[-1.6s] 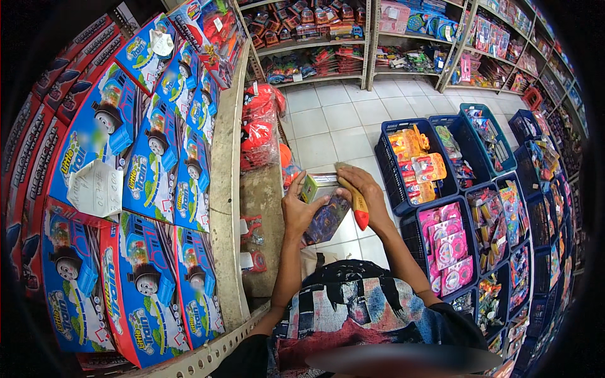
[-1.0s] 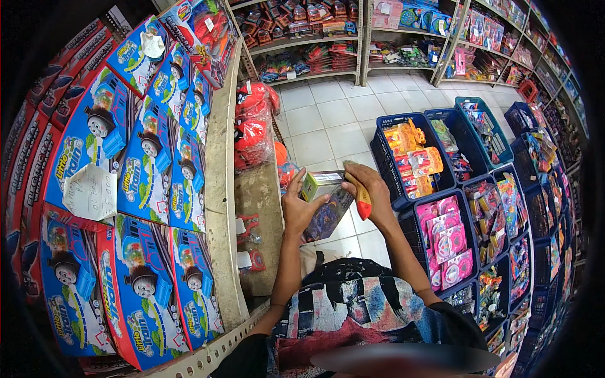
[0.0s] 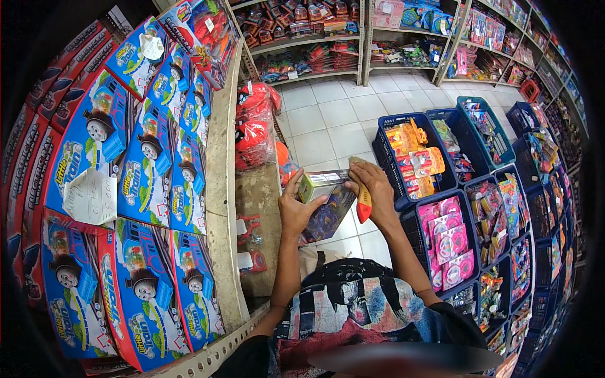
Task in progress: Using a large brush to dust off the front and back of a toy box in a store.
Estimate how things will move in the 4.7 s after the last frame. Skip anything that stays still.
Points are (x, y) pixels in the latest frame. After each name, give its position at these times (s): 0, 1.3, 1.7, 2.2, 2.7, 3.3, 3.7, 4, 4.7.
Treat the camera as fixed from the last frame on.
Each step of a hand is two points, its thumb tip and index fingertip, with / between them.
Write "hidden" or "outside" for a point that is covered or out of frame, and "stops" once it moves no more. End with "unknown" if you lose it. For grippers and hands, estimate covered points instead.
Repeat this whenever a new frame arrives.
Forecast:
large wooden brush with red tip: (362, 191) (364, 188) (361, 189) (359, 191) (353, 193) (352, 190) (350, 189) (349, 189) (350, 195)
right hand: (347, 184)/(353, 167) (346, 184)/(351, 166) (344, 185)/(349, 166) (342, 187)/(347, 167) (335, 193)/(337, 173) (335, 190)/(337, 171) (332, 190)/(334, 171) (331, 189)/(332, 170) (332, 195)/(334, 173)

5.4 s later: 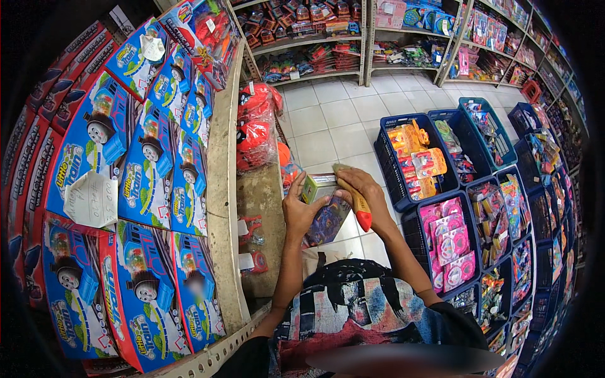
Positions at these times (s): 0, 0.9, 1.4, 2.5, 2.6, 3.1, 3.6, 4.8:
dark blue illustrated toy box: (326, 212) (327, 222) (341, 217) (316, 213) (313, 200) (313, 198) (314, 201) (338, 210)
large wooden brush with red tip: (355, 197) (351, 201) (377, 186) (337, 212) (349, 203) (355, 205) (354, 213) (377, 205)
left hand: (327, 196)/(304, 172) (328, 207)/(308, 172) (327, 221)/(310, 177) (324, 209)/(300, 167) (324, 206)/(298, 165) (322, 207)/(301, 165) (316, 212)/(302, 167) (319, 218)/(307, 176)
right hand: (338, 194)/(340, 173) (334, 207)/(328, 185) (356, 187)/(355, 166) (324, 220)/(319, 208) (335, 206)/(331, 192) (339, 210)/(337, 196) (340, 226)/(338, 213) (362, 220)/(357, 201)

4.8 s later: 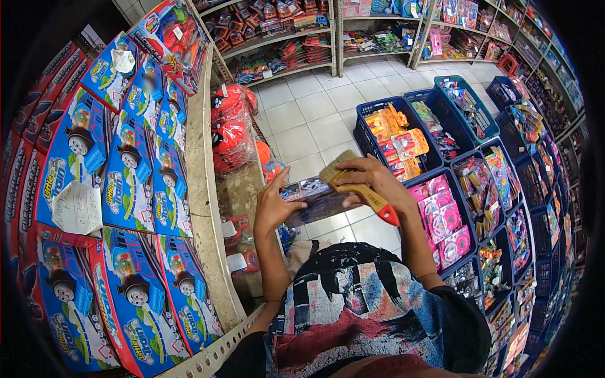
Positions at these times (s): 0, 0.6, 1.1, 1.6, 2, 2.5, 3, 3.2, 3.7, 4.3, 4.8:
dark blue illustrated toy box: (320, 198) (319, 188) (320, 186) (318, 188) (320, 198) (326, 212) (325, 210) (328, 208) (332, 215) (356, 218) (379, 205)
large wooden brush with red tip: (357, 187) (343, 185) (349, 182) (344, 185) (338, 188) (343, 194) (341, 192) (323, 201) (339, 203) (379, 204) (418, 186)
left hand: (303, 209)/(286, 168) (311, 195)/(288, 161) (309, 197)/(283, 160) (309, 193)/(285, 160) (313, 199)/(289, 162) (311, 206)/(288, 163) (312, 198)/(278, 160) (318, 197)/(284, 158) (326, 202)/(289, 158) (351, 219)/(321, 160) (359, 199)/(320, 159)
right hand: (344, 204)/(337, 185) (323, 193)/(324, 172) (330, 183)/(334, 166) (325, 187)/(330, 165) (324, 200)/(322, 176) (338, 192)/(327, 182) (323, 203)/(323, 176) (309, 216)/(306, 187) (322, 213)/(321, 187) (360, 202)/(365, 180) (400, 177)/(404, 162)

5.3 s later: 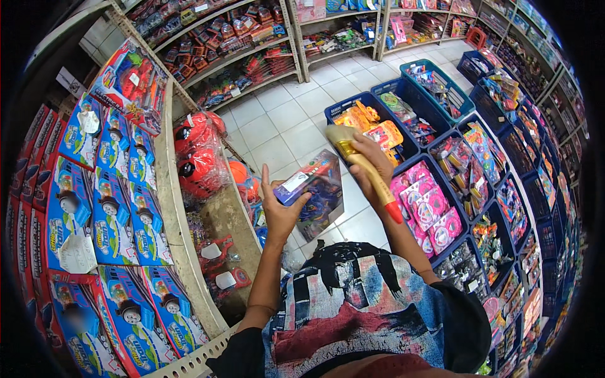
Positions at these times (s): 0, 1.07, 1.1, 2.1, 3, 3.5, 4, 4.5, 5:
dark blue illustrated toy box: (315, 194) (282, 195) (283, 194) (285, 205) (300, 197) (302, 196) (294, 190) stops
large wooden brush with red tip: (364, 169) (306, 180) (309, 178) (274, 196) (285, 184) (287, 186) (283, 191) (301, 175) (306, 171)
left hand: (309, 193)/(264, 167) (278, 187)/(231, 167) (280, 187)/(231, 166) (230, 169)/(250, 158) (263, 185)/(277, 170) (270, 199)/(278, 170) (254, 183)/(270, 171) (260, 184)/(266, 165) (261, 183)/(263, 166)
right hand: (345, 168)/(354, 145) (287, 189)/(289, 170) (292, 180)/(295, 161) (261, 207)/(254, 186) (272, 188)/(268, 166) (274, 191)/(270, 170) (273, 196)/(268, 176) (285, 173)/(285, 151) (291, 170)/(292, 148)

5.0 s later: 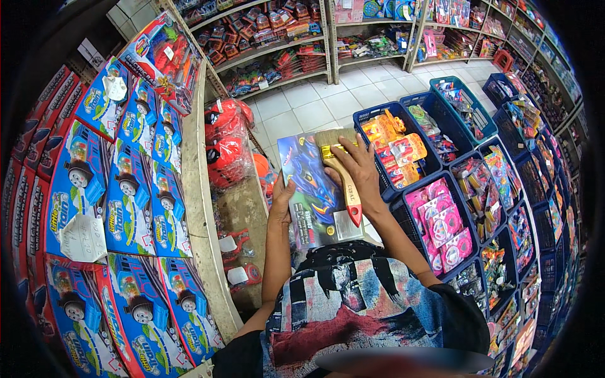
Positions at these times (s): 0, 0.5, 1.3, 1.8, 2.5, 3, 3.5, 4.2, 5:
dark blue illustrated toy box: (321, 191) (324, 192) (323, 191) (319, 190) (319, 188) (329, 191) (332, 191) (324, 186) (310, 183)
large wooden brush with red tip: (343, 175) (345, 176) (345, 178) (342, 182) (323, 198) (322, 196) (319, 194) (319, 200) (327, 198)
left hand: (294, 181)/(295, 163) (292, 181)/(294, 163) (289, 183)/(292, 162) (286, 184)/(290, 164) (288, 184)/(295, 163) (288, 190)/(303, 168) (295, 194)/(308, 169) (274, 182)/(305, 175) (280, 178)/(298, 171)
right hand: (328, 171)/(333, 149) (328, 173)/(333, 150) (329, 177)/(335, 154) (325, 181)/(331, 157) (309, 209)/(307, 182) (307, 204)/(306, 176) (308, 201)/(306, 172) (306, 213)/(304, 184) (314, 201)/(314, 178)

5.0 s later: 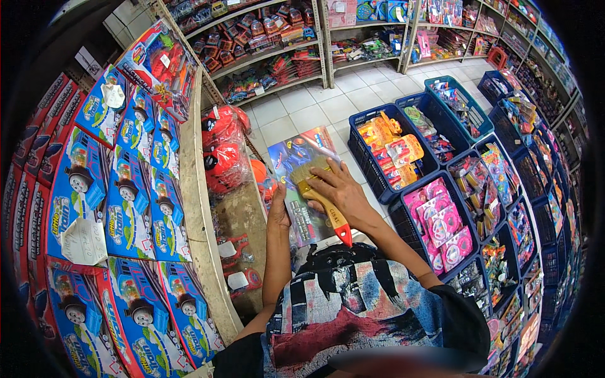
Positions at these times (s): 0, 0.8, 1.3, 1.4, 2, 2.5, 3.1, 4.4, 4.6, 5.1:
dark blue illustrated toy box: (307, 186) (318, 189) (310, 185) (309, 184) (303, 179) (304, 179) (319, 183) (307, 179) stops
large wooden brush with red tip: (323, 200) (329, 189) (324, 195) (324, 195) (323, 197) (325, 191) (333, 186) stops
left hand: (277, 183)/(295, 175) (301, 192)/(299, 170) (290, 184)/(292, 171) (292, 187)/(291, 171) (282, 181)/(293, 177) (291, 185)/(290, 174) (303, 197)/(300, 172) (279, 179)/(292, 177) stops
right hand: (311, 204)/(310, 181) (315, 193)/(316, 169) (312, 201)/(313, 176) (313, 201)/(312, 177) (312, 205)/(310, 180) (315, 197)/(315, 172) (319, 189)/(322, 165) unknown

